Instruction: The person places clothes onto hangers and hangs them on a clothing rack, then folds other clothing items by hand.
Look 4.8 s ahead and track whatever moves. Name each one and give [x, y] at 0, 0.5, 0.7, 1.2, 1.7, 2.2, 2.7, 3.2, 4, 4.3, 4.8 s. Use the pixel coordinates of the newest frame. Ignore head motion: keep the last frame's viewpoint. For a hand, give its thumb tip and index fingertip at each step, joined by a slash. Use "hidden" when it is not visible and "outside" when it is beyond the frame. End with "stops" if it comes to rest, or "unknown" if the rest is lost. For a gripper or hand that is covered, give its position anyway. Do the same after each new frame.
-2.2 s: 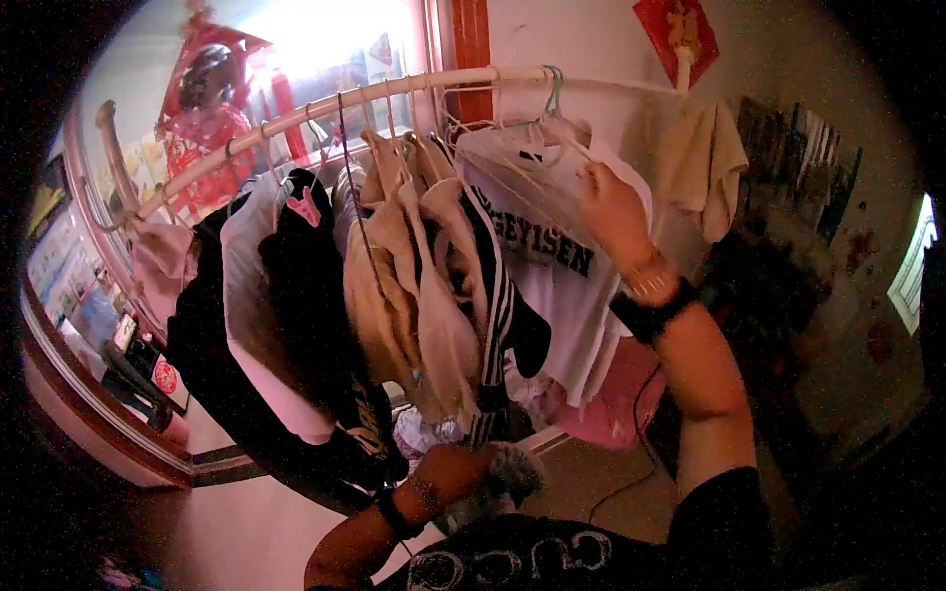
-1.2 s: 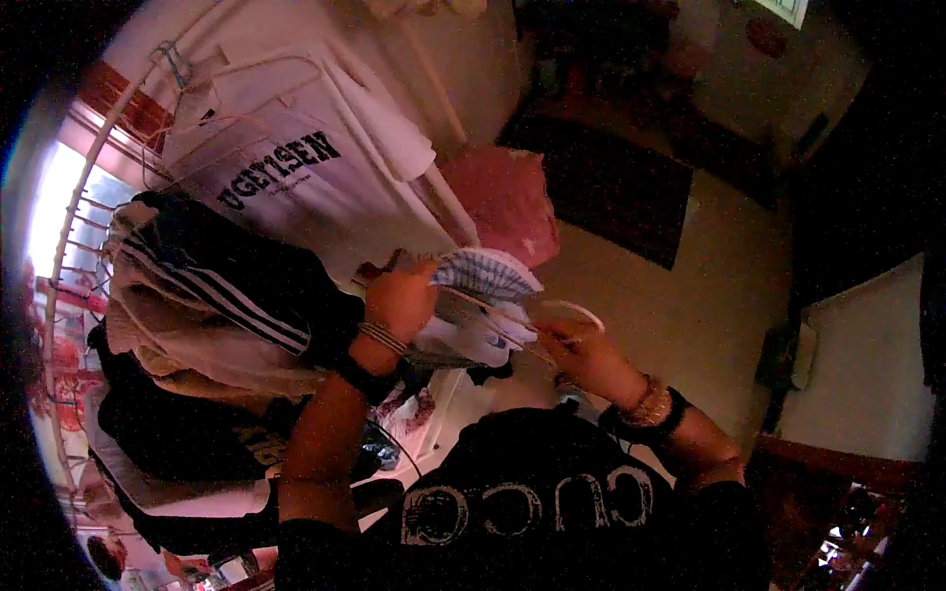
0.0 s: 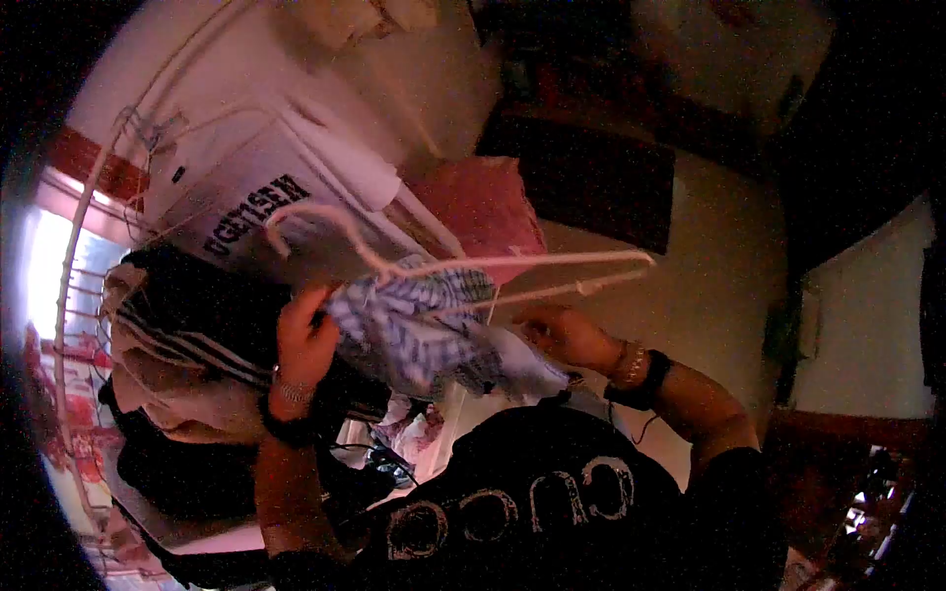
blue plaid shirt: [432, 337] [394, 394] [397, 408] [403, 392] [446, 312] [445, 290] [429, 310] [411, 319] [403, 332] [425, 318] [496, 167]
pale pink plastic hanger: [429, 276] [397, 443] [421, 483] [387, 439] [368, 322] [364, 274] [348, 263] [324, 270] [373, 135] [406, 75] outside
left hand: [334, 311]/[338, 284] [293, 400]/[307, 369] [284, 426]/[303, 389] [269, 410]/[259, 377] [285, 362]/[290, 334] [300, 337]/[302, 304] [290, 333]/[287, 301] [275, 355]/[266, 319] [271, 284]/[259, 263] [279, 233]/[259, 192] [348, 57]/[327, 73]
right hand: [527, 339]/[513, 316] [446, 371]/[417, 322] [457, 355]/[436, 336] [518, 320]/[509, 318] [555, 199]/[548, 208] [549, 154]/[554, 164] [553, 258]/[536, 239] [558, 232]/[557, 198] [503, 106]/[498, 75] [569, 40]/[566, 13] outside

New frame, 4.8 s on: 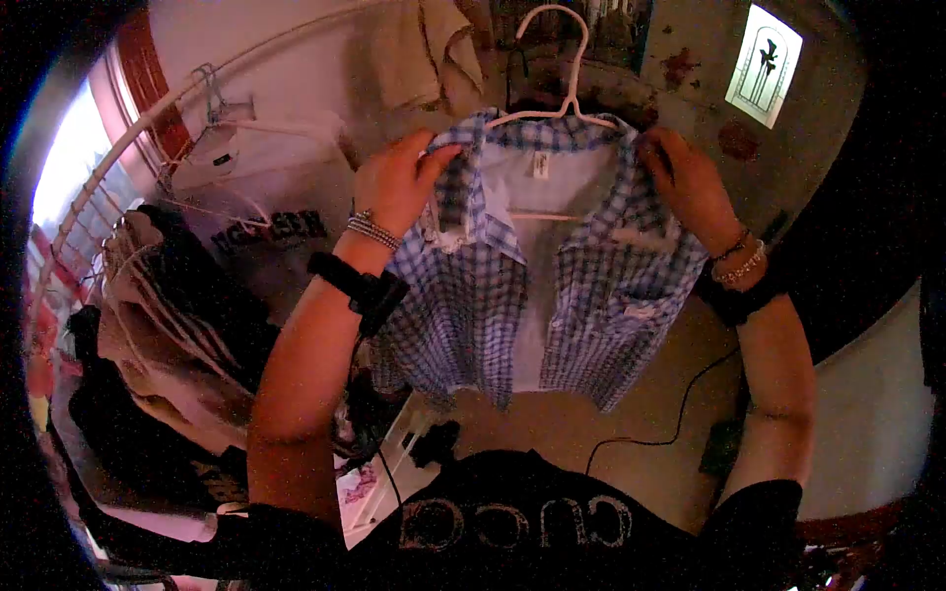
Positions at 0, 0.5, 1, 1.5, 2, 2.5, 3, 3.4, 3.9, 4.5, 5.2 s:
blue plaid shirt: [540, 273] [554, 241] [459, 145] [395, 164] [502, 157] stops
pale pink plastic hanger: [562, 133] [525, 83] [335, 34] [231, 79] hidden hidden hidden hidden hidden hidden hidden
small black garment: [433, 445] [433, 445] [433, 445] [433, 445] [433, 445] [433, 445] [433, 445] [433, 445] [433, 445] [441, 416] [451, 383]
left hand: [453, 151]/[426, 151] [446, 112]/[427, 108] [373, 154]/[346, 135] [395, 221]/[400, 199] [436, 321]/[434, 314] [436, 382]/[434, 381] [485, 514]/[484, 516] [496, 491]/[497, 493] [472, 531]/[475, 531] [421, 401]/[420, 400] [441, 424]/[443, 425]
right hand: [648, 156]/[651, 140] [617, 101]/[622, 86] [399, 3]/outside [289, 84]/[298, 77] [368, 85]/[359, 66] [474, 264]/[467, 261] [541, 423]/[541, 425] [565, 426]/[566, 429] [556, 418]/[556, 419] [448, 380]/[445, 379] [445, 387]/[442, 376]

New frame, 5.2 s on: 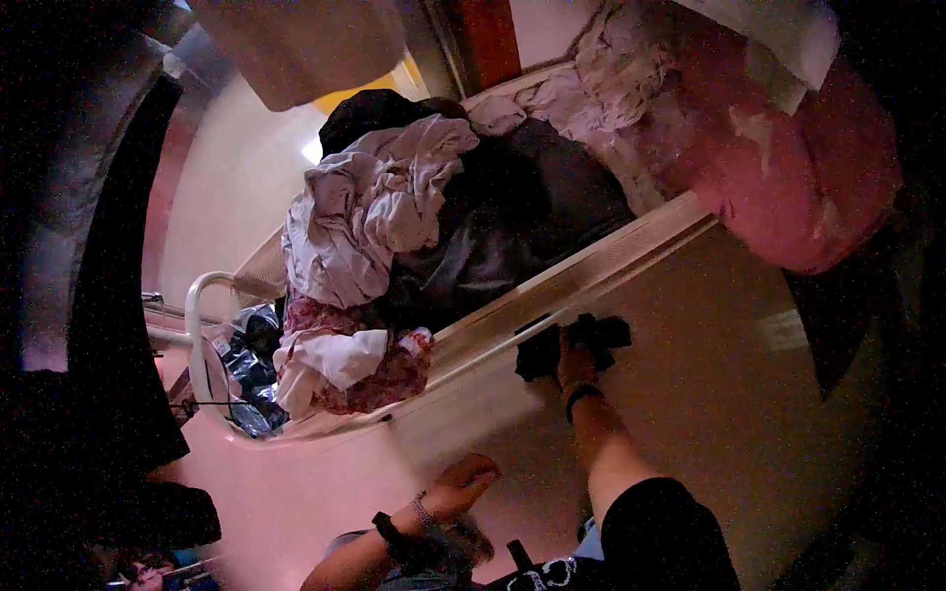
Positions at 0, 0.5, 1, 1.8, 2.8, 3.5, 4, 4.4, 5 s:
small black garment: [572, 346] [516, 392] [462, 411] [410, 417] [381, 441] [438, 413] [531, 430] [553, 363] [630, 247]
left hand: [488, 474]/[491, 469] [463, 428]/[446, 388] [309, 421]/[340, 402] [311, 435]/[282, 423] [374, 462]/[356, 423] [370, 448]/[369, 420] [437, 483]/[446, 450] [335, 400]/[346, 357] [288, 279]/[303, 232]
right hand: [557, 356]/[565, 332] [539, 355]/[514, 336] [538, 363]/[529, 331] [585, 411]/[565, 397] [432, 471]/[431, 448] [584, 426]/[561, 400] [672, 418]/[659, 364] [792, 253]/[764, 210] [850, 149]/[827, 112]

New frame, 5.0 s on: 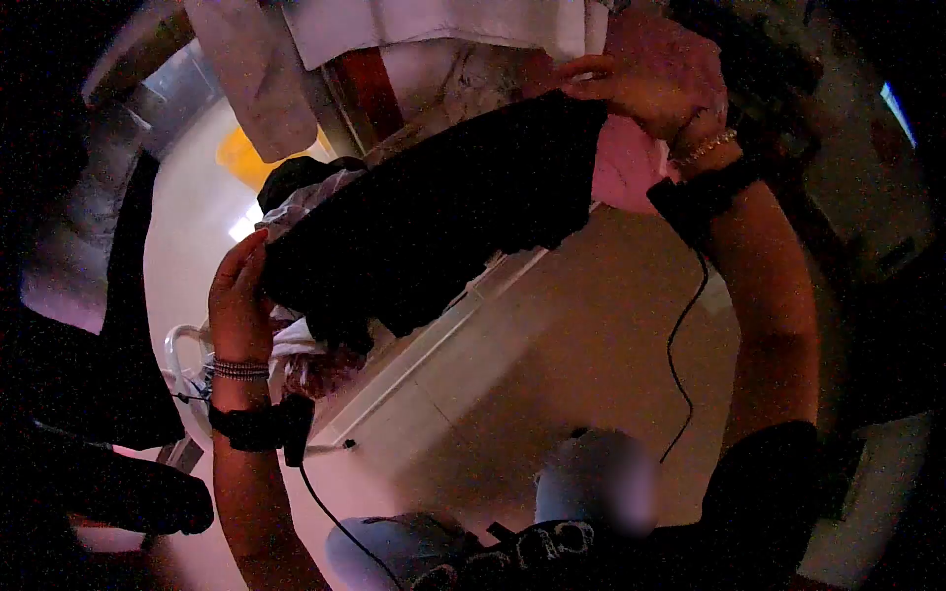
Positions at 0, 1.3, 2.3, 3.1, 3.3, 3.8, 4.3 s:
small black garment: [436, 214] [548, 380] [461, 368] [430, 371] [440, 373] [450, 372] [489, 330]
left hand: [256, 261]/[262, 240] [470, 475]/[470, 435] [355, 374]/[363, 377] [425, 394]/[409, 382] [428, 400]/[416, 384] [394, 403]/[390, 386] [421, 337]/[411, 311]
right hand: [581, 88]/[566, 74] [642, 232]/[637, 218] [529, 296]/[529, 296] [423, 385]/[420, 385] [447, 377]/[431, 343] [481, 353]/[482, 339] [529, 252]/[531, 228]

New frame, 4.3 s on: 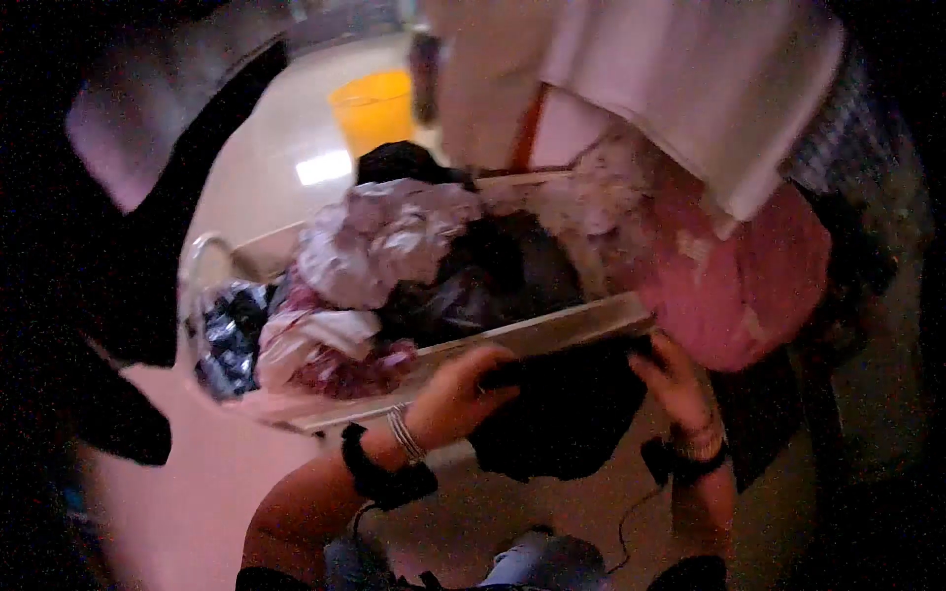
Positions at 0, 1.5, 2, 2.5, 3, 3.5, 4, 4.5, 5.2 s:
small black garment: [562, 409] [565, 285] stops
white garment with dark print: [381, 236] [388, 217] [486, 329] [493, 386] [549, 418] [459, 432] [529, 362] [523, 480] [480, 421]
left hand: [508, 393]/[509, 363] [319, 380]/[309, 357] [397, 421]/[371, 356] [330, 393]/[325, 369] [340, 390]/[345, 377] [435, 455]/[422, 378] [397, 412]/[405, 397] [527, 434]/[551, 411] [323, 392]/[350, 373]
right hand: [632, 356]/[636, 333] [405, 215]/[397, 210] [477, 350]/[445, 337] [698, 377]/[665, 344] [698, 363]/[664, 343] [442, 401]/[423, 399] [656, 293]/[632, 278] [484, 492]/[458, 461] [671, 394]/[628, 380]

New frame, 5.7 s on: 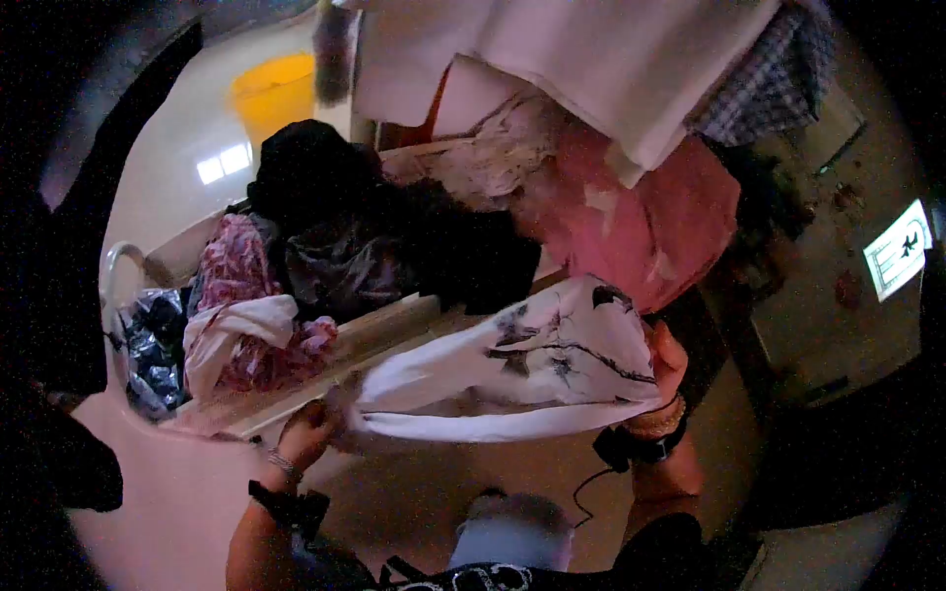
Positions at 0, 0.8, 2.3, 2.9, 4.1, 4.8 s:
white garment with dark print: [517, 366] [472, 394] [455, 389] [403, 403] [451, 443] [452, 441]
left hand: [333, 415]/[329, 407] [476, 416]/[482, 404] [402, 403]/[408, 380] [182, 355]/[182, 345] [448, 446]/[452, 416] [434, 449]/[443, 429]
right hand: [664, 330]/[603, 301] [524, 462]/[466, 391] [491, 412]/[435, 336] [506, 400]/[504, 386] [419, 428]/[408, 418] [479, 446]/[459, 411]

